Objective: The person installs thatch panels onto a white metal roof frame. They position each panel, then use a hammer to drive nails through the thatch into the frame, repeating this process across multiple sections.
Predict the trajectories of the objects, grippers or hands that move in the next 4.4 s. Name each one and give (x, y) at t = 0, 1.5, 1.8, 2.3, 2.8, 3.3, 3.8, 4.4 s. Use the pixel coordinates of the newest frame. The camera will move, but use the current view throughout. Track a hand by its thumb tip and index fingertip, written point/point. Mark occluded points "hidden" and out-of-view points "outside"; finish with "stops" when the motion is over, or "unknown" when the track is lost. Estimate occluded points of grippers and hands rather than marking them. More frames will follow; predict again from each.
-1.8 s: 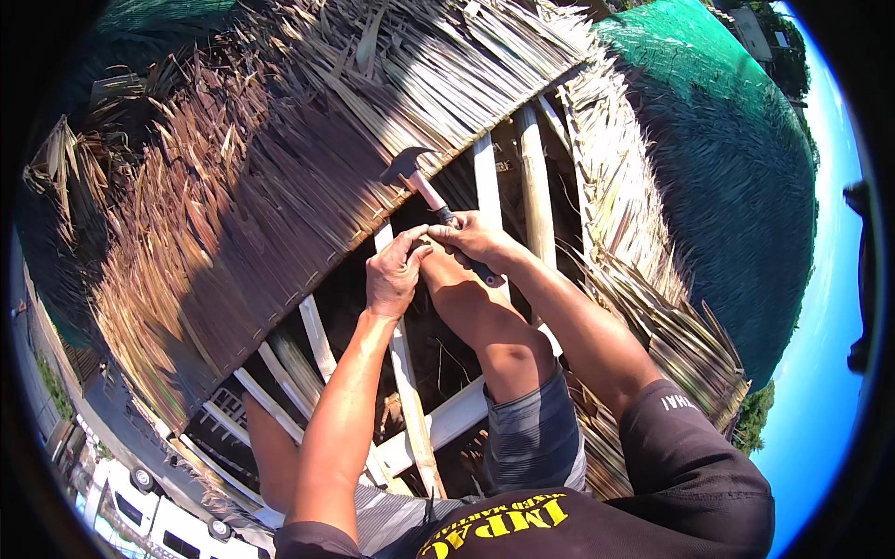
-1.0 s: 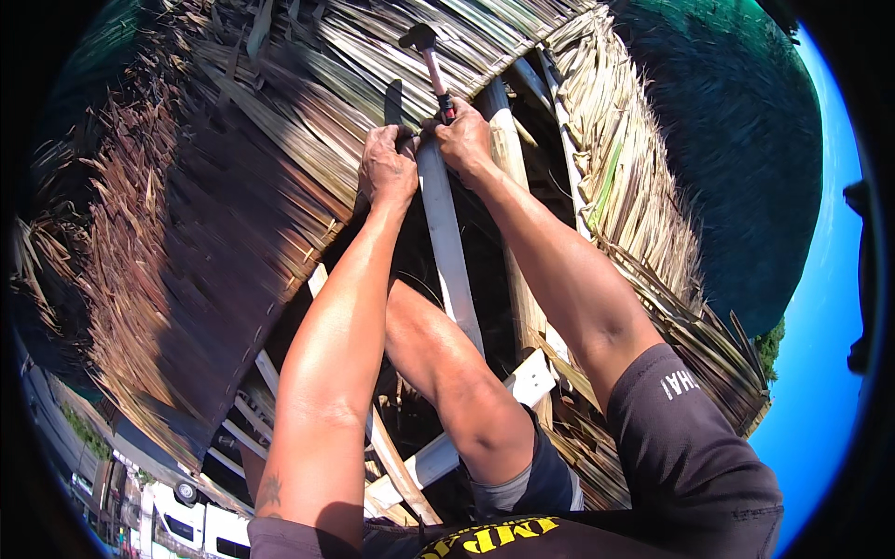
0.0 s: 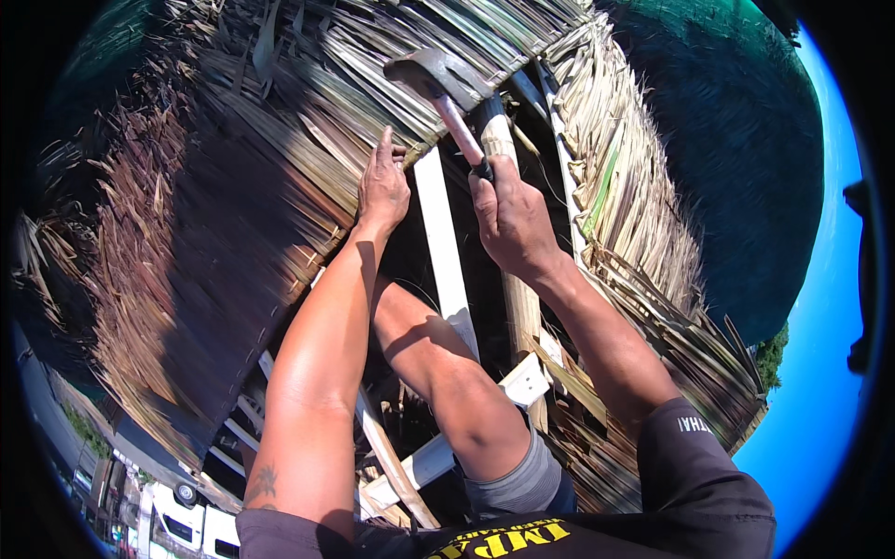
claw hammer with pink and black handle: (461, 133) outside (351, 532) (340, 313) (311, 307) (295, 263) (323, 288) (636, 513)
left hand: (397, 165)/(388, 127) outside outside (295, 286)/(291, 278) (325, 257)/(315, 254) (286, 336)/(267, 315) (351, 426)/(311, 417) (449, 476)/(445, 449)
right hand: (474, 187)/(482, 169) outside (386, 540)/(409, 533) (356, 352)/(373, 337) (326, 334)/(330, 313) (321, 337)/(324, 319) (333, 319)/(334, 309) (615, 525)/(616, 515)

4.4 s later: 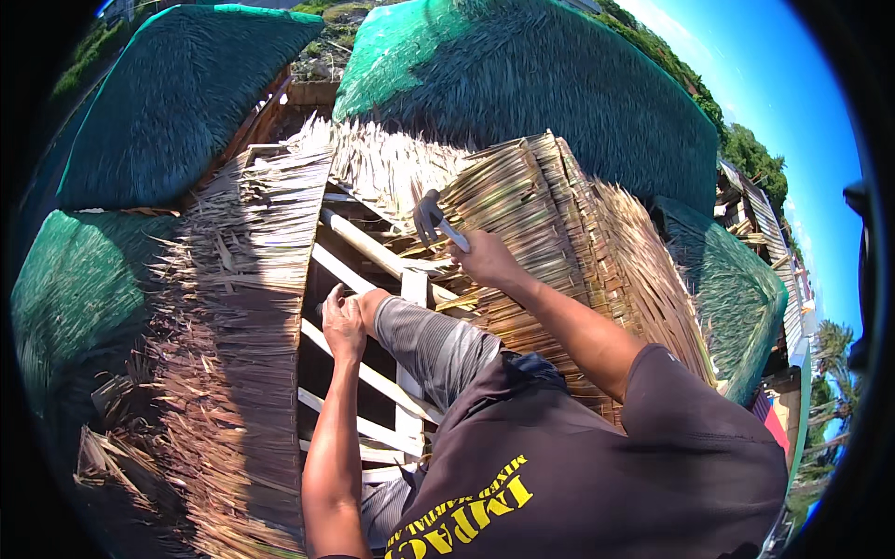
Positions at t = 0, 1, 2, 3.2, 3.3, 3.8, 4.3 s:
claw hammer with pink and black handle: (453, 235) (527, 184) (231, 354) (326, 278) (305, 285) (166, 315) (308, 369)
palm-leaf thatch panel with green streaks: (515, 231) (482, 232) (556, 193) (340, 407) (323, 418) (164, 391) (261, 425)
left hand: (353, 302)/(340, 288) (291, 371)/(288, 355) (284, 391)/(286, 385) (290, 491)/(294, 481) (275, 488)/(279, 478) (190, 503)/(192, 496) (317, 505)/(321, 503)
right hand: (458, 252)/(458, 252) (534, 192)/(533, 188) (270, 343)/(258, 341) (323, 299)/(335, 298) (296, 303)/(321, 298) (166, 334)/(165, 328) (311, 384)/(308, 381)

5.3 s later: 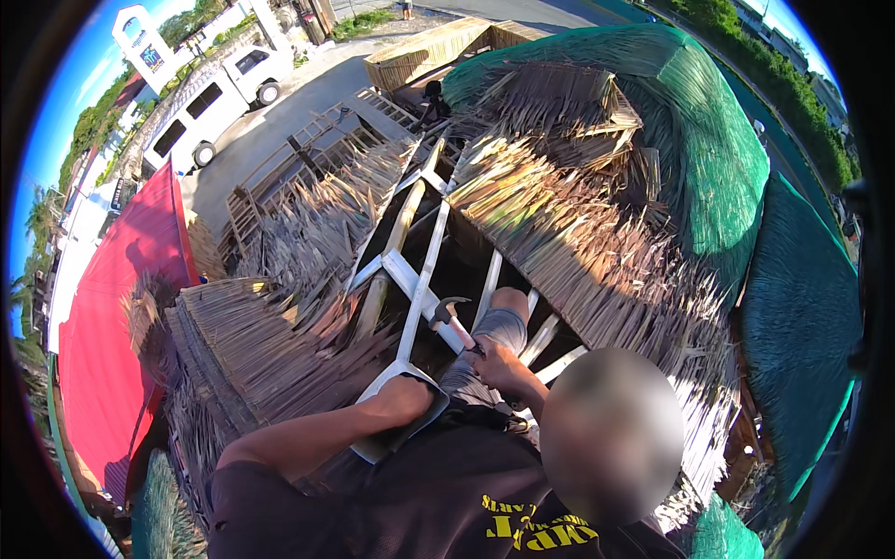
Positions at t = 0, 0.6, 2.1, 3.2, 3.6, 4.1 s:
claw hammer with pink and black handle: (463, 334) (465, 339) (516, 258) (497, 251) (492, 243) (484, 208)
palm-leaf thatch panel with green streaks: (587, 273) (587, 273) (587, 273) (525, 228) (532, 236) (549, 259)
left hand: (421, 404)/(418, 404) (421, 405)/(427, 401) (478, 235)/(475, 235) (443, 206)/(441, 203) stops
right hand: (467, 355)/(474, 341) (467, 363)/(476, 347) (511, 265)/(518, 272) (496, 259)/(505, 263) (493, 252)/(503, 256) (479, 219)/(487, 222)

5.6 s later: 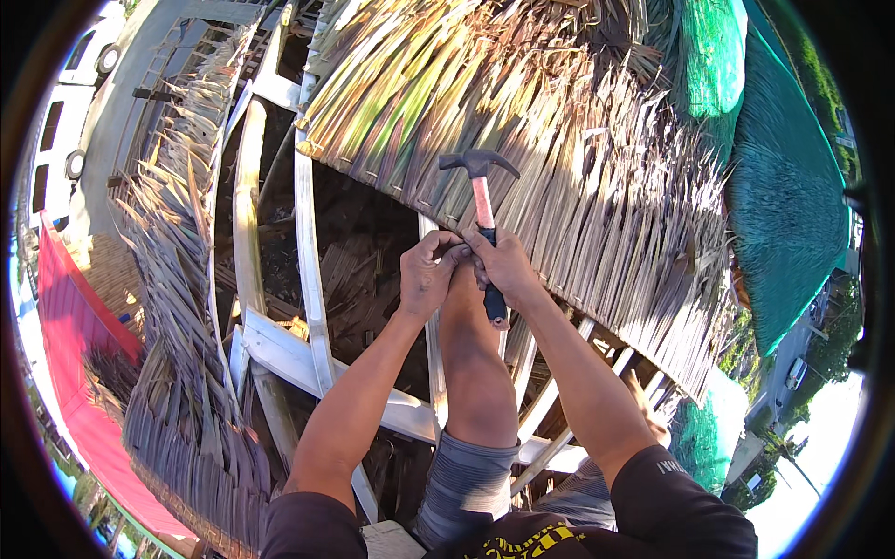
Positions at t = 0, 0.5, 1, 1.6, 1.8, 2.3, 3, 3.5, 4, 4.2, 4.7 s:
claw hammer with pink and black handle: (484, 212) (500, 237) (477, 222) (475, 228) (584, 203) (541, 355) outside (431, 551) (443, 556) outside outside
left hand: (459, 246)/(452, 239) (427, 214)/(422, 209) (409, 204)/(397, 191) (397, 186)/(387, 188) (396, 185)/(387, 187) (388, 318)/(383, 295) (420, 545)/(425, 530) (425, 557)/(425, 545) outside/(420, 555) outside outside
right hand: (464, 229)/(470, 248) (504, 270)/(510, 264) (485, 259)/(498, 259) (492, 247)/(498, 241) (511, 242)/(519, 234) (546, 398)/(551, 392) outside/(442, 547) outside/(459, 533) outside/(471, 540) outside/(472, 557) outside

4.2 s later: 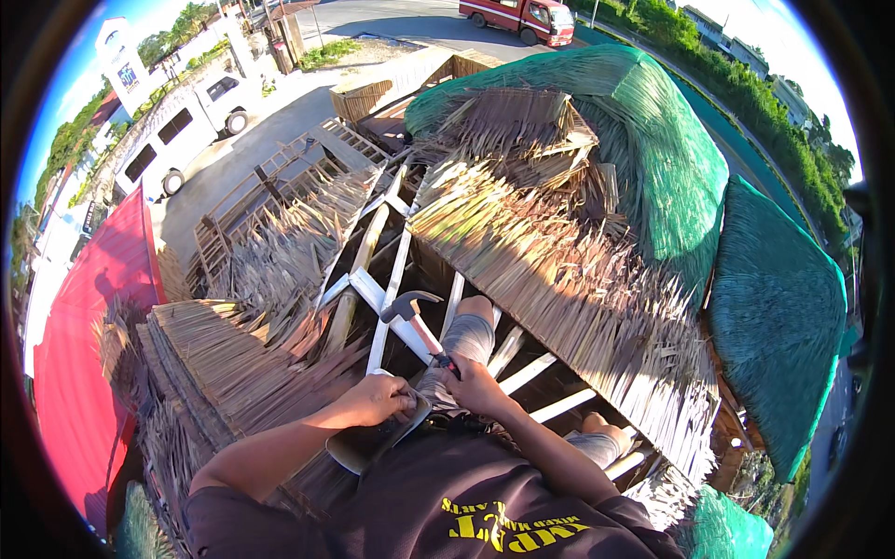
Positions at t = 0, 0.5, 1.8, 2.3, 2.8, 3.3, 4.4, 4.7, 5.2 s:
claw hammer with pink and black handle: (428, 337) (505, 301) (563, 333) (566, 337) (536, 346) (532, 351) (565, 324) (546, 328) (552, 345)
left hand: (410, 397)/(411, 398) (468, 332)/(479, 331) (526, 349)/(521, 355) (539, 350)/(537, 347) (522, 314)/(516, 314) (516, 322)/(515, 320) (506, 325)/(498, 332) (503, 328)/(499, 331) (511, 340)/(509, 337)
right hand: (435, 371)/(444, 361) (480, 348)/(476, 325) (543, 352)/(541, 364) (548, 345)/(545, 351) (531, 360)/(537, 366) (526, 367)/(532, 372) (555, 338)/(561, 343) (544, 338)/(549, 345) (541, 356)/(542, 365)

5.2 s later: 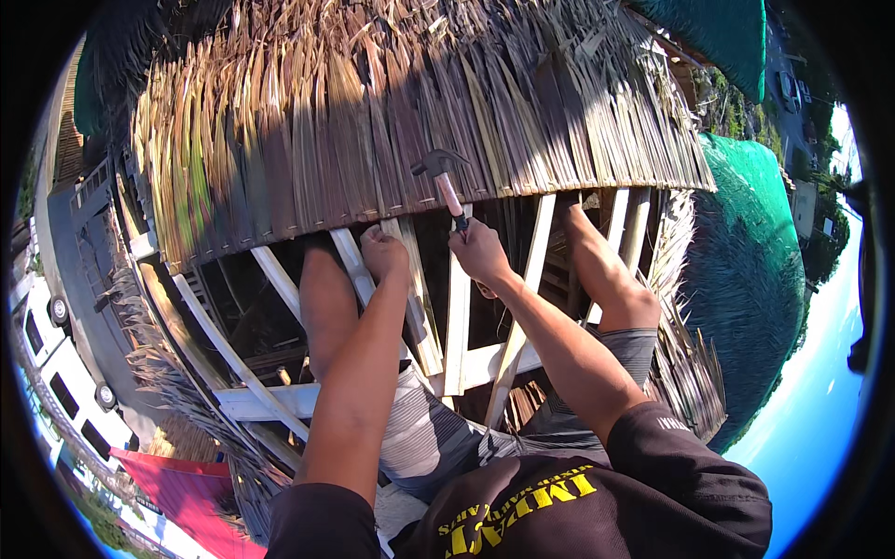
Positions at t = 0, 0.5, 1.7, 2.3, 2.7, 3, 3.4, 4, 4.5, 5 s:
claw hammer with pink and black handle: (452, 200) (565, 213) (581, 202) (652, 187) (635, 199) (641, 151) (620, 192) (654, 212) (643, 203) (683, 212)
left hand: (393, 229)/(386, 224) (557, 228)/(572, 218) (533, 192)/(531, 185) (493, 184)/(486, 188) (491, 183)/(484, 187) (490, 184)/(483, 188) (588, 220)/(587, 206) (617, 183)/(615, 178) (614, 185)/(612, 180) (575, 175)/(567, 176)
right hand: (453, 236)/(466, 242) (557, 220)/(563, 228) (594, 221)/(600, 221) (632, 208)/(638, 207) (613, 207)/(618, 202) (617, 194)/(623, 192) (612, 213)/(612, 219) (649, 228)/(646, 237) (643, 224)/(644, 231) (676, 239)/(677, 236)

